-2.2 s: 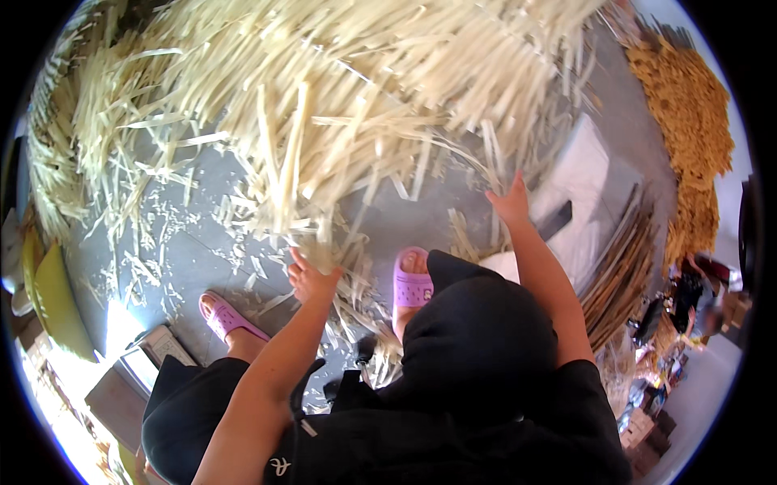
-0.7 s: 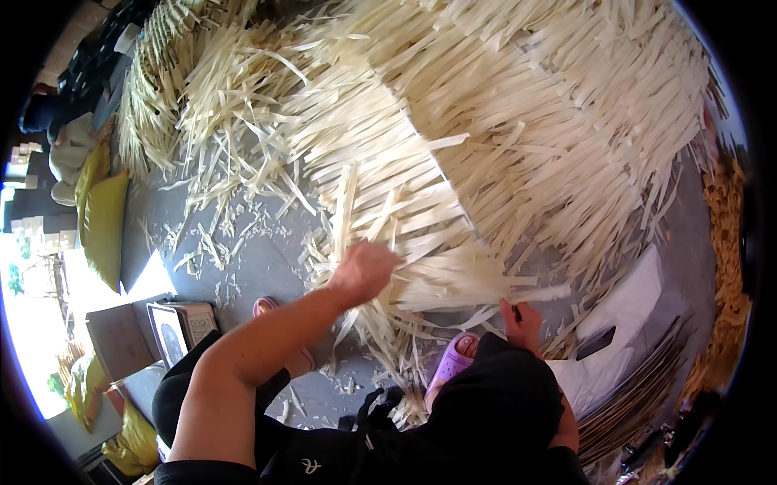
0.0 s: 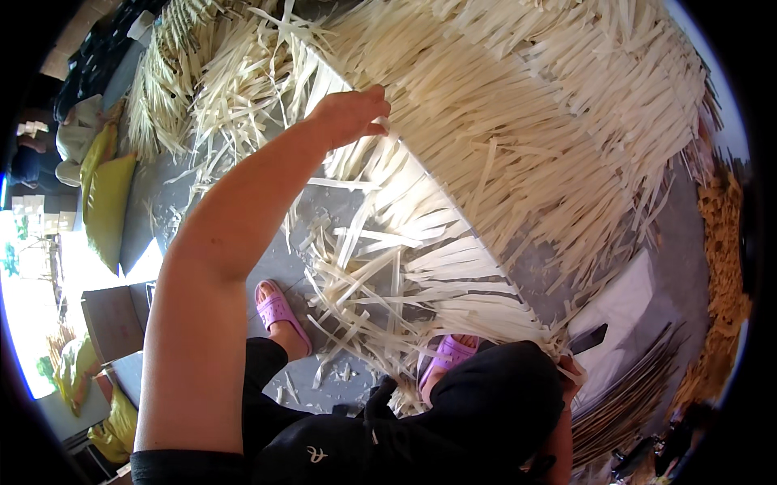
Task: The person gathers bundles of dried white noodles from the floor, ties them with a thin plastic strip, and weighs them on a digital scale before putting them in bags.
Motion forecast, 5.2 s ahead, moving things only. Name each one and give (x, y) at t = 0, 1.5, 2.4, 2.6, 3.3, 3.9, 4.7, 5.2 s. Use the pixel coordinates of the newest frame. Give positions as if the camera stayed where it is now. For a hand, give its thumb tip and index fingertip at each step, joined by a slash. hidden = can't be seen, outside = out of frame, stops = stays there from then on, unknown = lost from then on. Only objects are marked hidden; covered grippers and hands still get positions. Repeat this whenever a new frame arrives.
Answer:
bundle of dried white noodles: (431, 206) (392, 240) (430, 240) (435, 234) (437, 243) (423, 258) (367, 282) (376, 279)
thin metal rod: (437, 188) (404, 238) (428, 255) (438, 252) (438, 240) (419, 240) (389, 245) (407, 245)
left hand: (378, 128)/(382, 115) (309, 212)/(306, 186) (205, 175)/(229, 169) (218, 183)/(240, 177) (278, 185)/(305, 183) (315, 193)/(356, 203) (270, 169)/(303, 199) (338, 244)/(309, 213)
right hand: (551, 359)/(554, 360) (607, 295)/(599, 286) (635, 294)/(615, 278) (618, 285)/(597, 267) (591, 266)/(571, 251) (581, 267)/(572, 259) (490, 268)/(444, 274) (469, 271)/(469, 274)

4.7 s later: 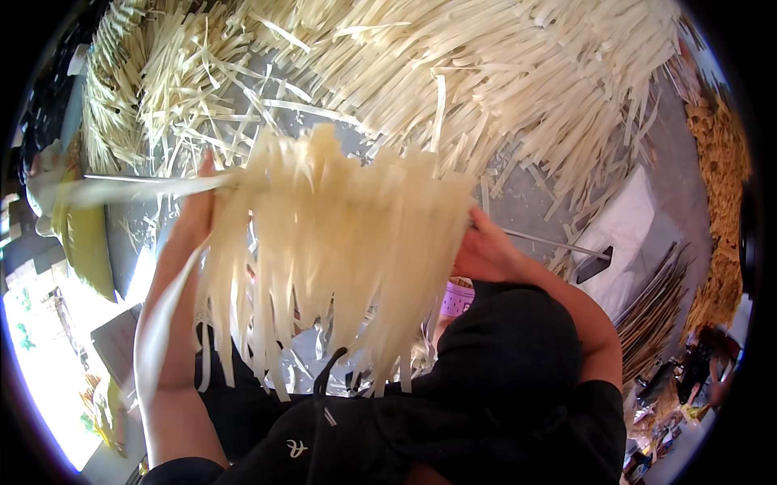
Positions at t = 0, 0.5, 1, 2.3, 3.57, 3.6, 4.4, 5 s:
bundle of dried white noodles: (340, 242) (358, 235) (328, 225) (333, 247) (335, 242) (335, 242) (335, 242) (336, 249)
thin metal rod: (352, 198) (381, 192) (403, 217) (488, 247) (642, 289) (641, 294) hidden hidden
left hand: (211, 152)/(253, 173) (309, 208)/(273, 184) (435, 239)/(437, 215) (417, 243)/(420, 237) (545, 267)/(522, 252) (557, 274)/(534, 258) (239, 230)/(231, 222) (308, 228)/(292, 225)
right hand: (471, 201)/(421, 216) (452, 207)/(454, 211) (457, 244)/(470, 251) (604, 294)/(610, 296) (637, 289)/(636, 267) (628, 285)/(623, 263) (611, 322)/(611, 314) (349, 232)/(383, 221)

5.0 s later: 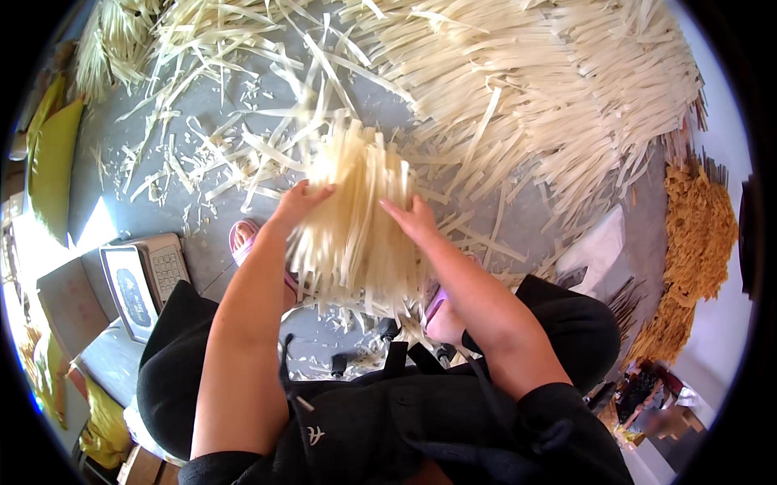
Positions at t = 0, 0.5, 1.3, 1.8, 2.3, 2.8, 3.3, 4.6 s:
bundle of dried white noodles: (354, 218) (333, 199) (384, 257) (384, 151) (387, 131) stops
handful of loose noodle strands: hidden hidden hidden hidden (264, 172) (256, 215) (176, 191) (222, 155)
left hand: (331, 190)/(301, 184) (305, 195)/(292, 176) (388, 245)/(366, 207) (371, 130)/(349, 138) (299, 188)/(272, 181) (261, 183)/(245, 165) (152, 137)/(159, 133) (228, 160)/(216, 147)
right hand: (383, 202)/(407, 201) (326, 201)/(363, 184) (420, 245)/(427, 241) (396, 104)/(402, 104) (429, 274)/(428, 271) (396, 264)/(389, 260) (347, 265)/(334, 258) (300, 87)/(322, 63)

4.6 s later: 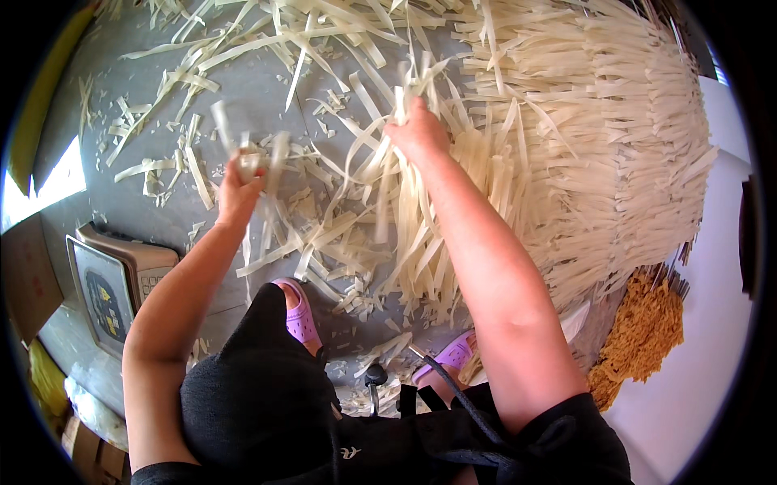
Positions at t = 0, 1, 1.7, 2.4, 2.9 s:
handful of loose noodle strands: (251, 164) (350, 137) (311, 136) (420, 188) (428, 214)
left hand: (262, 179)/(245, 151) (352, 148)/(336, 140) (317, 172)/(294, 147) (422, 239)/(417, 219) (443, 242)/(431, 239)
right hand: (387, 127)/(416, 105) (433, 233)/(430, 211) (403, 136)/(424, 124) (488, 191)/(467, 176) (487, 251)/(479, 253)

